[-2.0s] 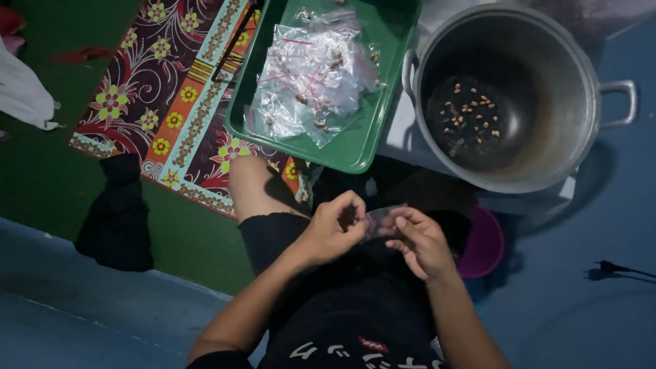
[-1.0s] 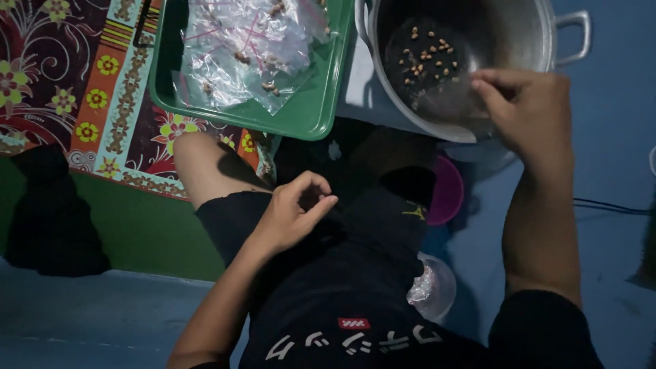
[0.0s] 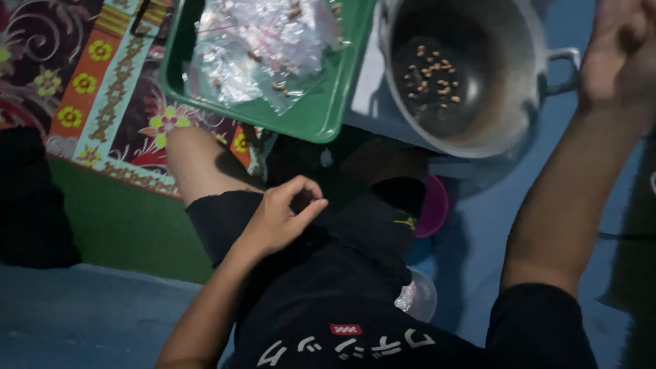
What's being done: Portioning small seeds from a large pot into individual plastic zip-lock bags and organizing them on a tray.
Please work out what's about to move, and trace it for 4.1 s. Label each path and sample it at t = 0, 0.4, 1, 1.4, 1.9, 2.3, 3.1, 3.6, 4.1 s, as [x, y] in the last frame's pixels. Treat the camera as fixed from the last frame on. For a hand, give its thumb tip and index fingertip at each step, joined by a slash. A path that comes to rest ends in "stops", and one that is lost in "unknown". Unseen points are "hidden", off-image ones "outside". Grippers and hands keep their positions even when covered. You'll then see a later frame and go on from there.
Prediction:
small clear zip-lock bag: [283, 92] [283, 92] [269, 82] [332, 194] [343, 188] [346, 190] [341, 178] [335, 179] [345, 199]
left hand: [322, 206]/[318, 202] [288, 119]/[282, 106] [282, 91]/[274, 81] [337, 211]/[339, 203] [332, 201]/[333, 194] [337, 198]/[339, 192] [341, 199]/[338, 201] [330, 190]/[329, 178] [332, 201]/[331, 194]
right hand: [645, 27]/outside [383, 231]/[373, 208] [347, 224]/[342, 208] [332, 224]/[345, 177] [347, 196]/[355, 170] [345, 195]/[358, 184] [349, 193]/[346, 188] [344, 192]/[348, 188] [368, 194]/[366, 189]

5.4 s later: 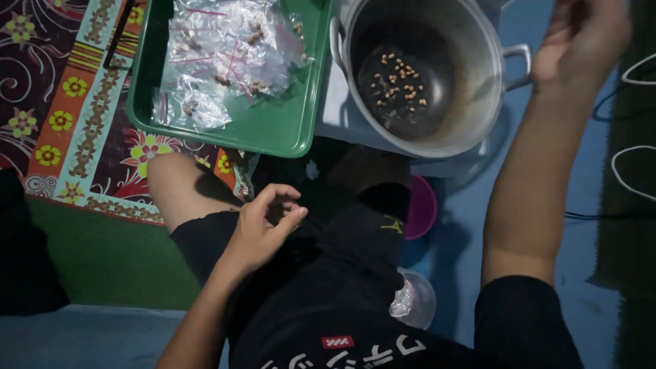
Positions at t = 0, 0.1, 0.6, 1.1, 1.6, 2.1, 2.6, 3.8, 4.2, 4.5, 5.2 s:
small clear zip-lock bag: hidden hidden hidden [242, 75] [274, 138] [327, 206] [325, 205] [316, 208] [315, 202] [325, 214] [414, 134]
left hand: [300, 215]/[297, 199] [299, 215]/[297, 199] [278, 175]/[271, 163] [249, 91]/[242, 83] [287, 147]/[277, 145] [312, 216]/[315, 209] [313, 212]/[312, 207] [317, 214]/[314, 217] [306, 208]/[310, 207] [311, 217]/[312, 210] [317, 226]/[316, 209]
right hand: outside outside [379, 205]/[364, 191] [309, 252]/[298, 239] [309, 234]/[319, 179] [321, 213]/[318, 199] [330, 214]/[327, 197] [318, 213]/[322, 208] [327, 206]/[335, 181] [349, 207]/[343, 200] [440, 140]/[438, 127]

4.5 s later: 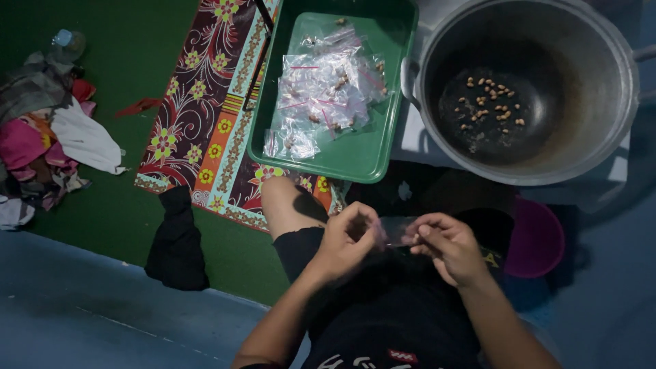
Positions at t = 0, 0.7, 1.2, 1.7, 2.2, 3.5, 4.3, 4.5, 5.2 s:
small clear zip-lock bag: [396, 232] [488, 155] [538, 117] [570, 76] hidden hidden hidden hidden hidden
small clear zip-lock bag: [344, 121] [344, 121] [344, 121] [344, 121] [344, 121] [383, 194] [384, 232] [387, 237] [390, 229]
left hand: [379, 232]/[380, 226] [384, 241]/[385, 226] [377, 240]/[377, 226] [373, 239]/[373, 228] [374, 242]/[372, 231] [363, 200]/[370, 188] [378, 231]/[381, 225] [379, 234]/[382, 231] [393, 247]/[391, 246]
right hand: [423, 227]/[418, 220] [519, 160]/[516, 147] [573, 110]/[569, 94] [631, 60]/[642, 54] outside [425, 232]/[391, 201] [388, 241]/[388, 218] [394, 242]/[388, 232] [397, 238]/[393, 233]

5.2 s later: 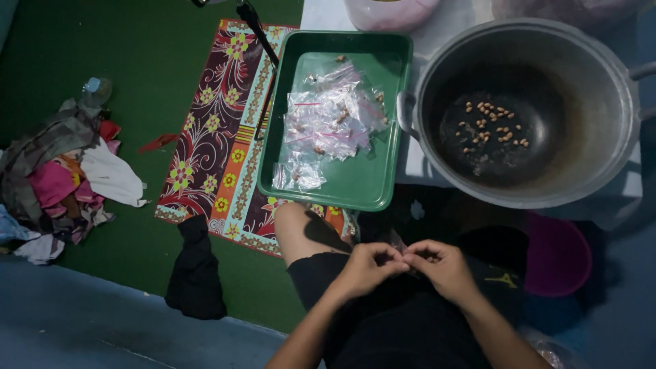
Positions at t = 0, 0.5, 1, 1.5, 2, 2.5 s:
small clear zip-lock bag: [400, 250] [400, 244] [397, 243] [389, 237] [405, 245] [520, 142]
left hand: [404, 268]/[402, 267] [400, 254]/[396, 261] [398, 251]/[392, 260] [385, 248]/[387, 247] [390, 254]/[391, 246] [377, 248]/[377, 233]
right hand: [409, 258]/[405, 253] [401, 255]/[404, 251] [399, 252]/[400, 248] [397, 249]/[402, 233] [427, 240]/[424, 231] [567, 152]/[570, 136]

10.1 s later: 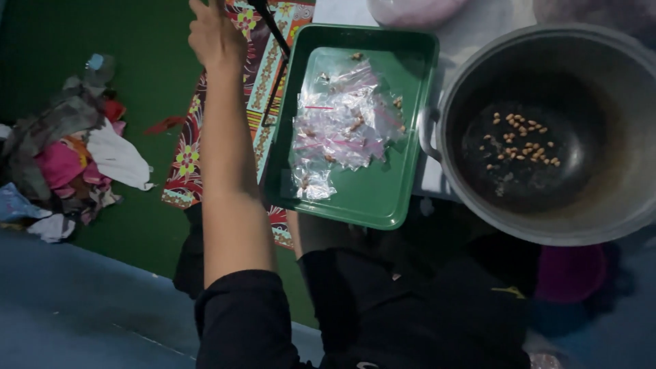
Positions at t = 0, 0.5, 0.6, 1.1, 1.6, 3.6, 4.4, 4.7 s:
left hand: [219, 31]/outside [217, 39]/outside [219, 38]/outside [224, 33]/outside [248, 44]/[209, 1] [239, 56]/[227, 55] [339, 184]/[339, 181] [339, 189]/[335, 189]
right hand: outside [542, 360]/[546, 348] [540, 361]/[544, 349] [532, 356]/[502, 320] [507, 355]/[451, 306] [478, 311]/[452, 284] [506, 326]/[456, 269] [498, 303]/[461, 261]

